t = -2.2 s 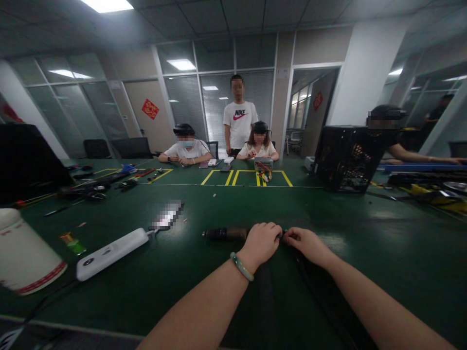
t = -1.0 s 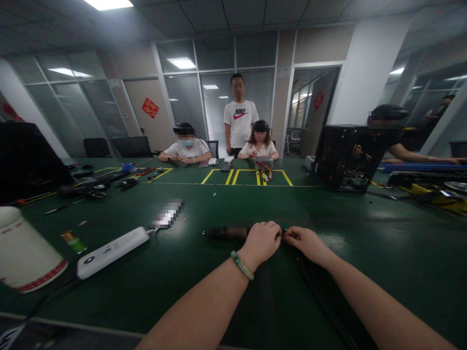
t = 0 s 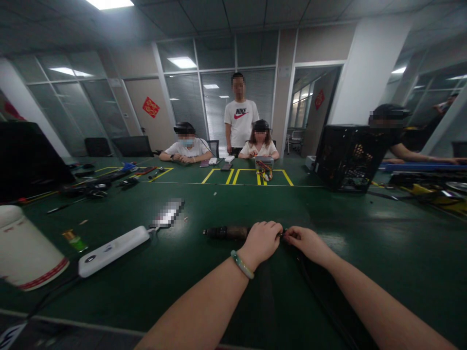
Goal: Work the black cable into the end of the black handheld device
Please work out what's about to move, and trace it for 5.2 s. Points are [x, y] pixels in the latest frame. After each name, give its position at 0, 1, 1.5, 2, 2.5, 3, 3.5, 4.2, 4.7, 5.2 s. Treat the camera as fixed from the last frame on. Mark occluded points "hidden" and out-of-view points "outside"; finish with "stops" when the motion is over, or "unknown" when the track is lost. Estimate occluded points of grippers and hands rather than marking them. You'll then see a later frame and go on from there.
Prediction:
black cable: [310, 284] [310, 283] [310, 283] [310, 285] [311, 286] [313, 290] [314, 290] [315, 294] [317, 297] [320, 299]

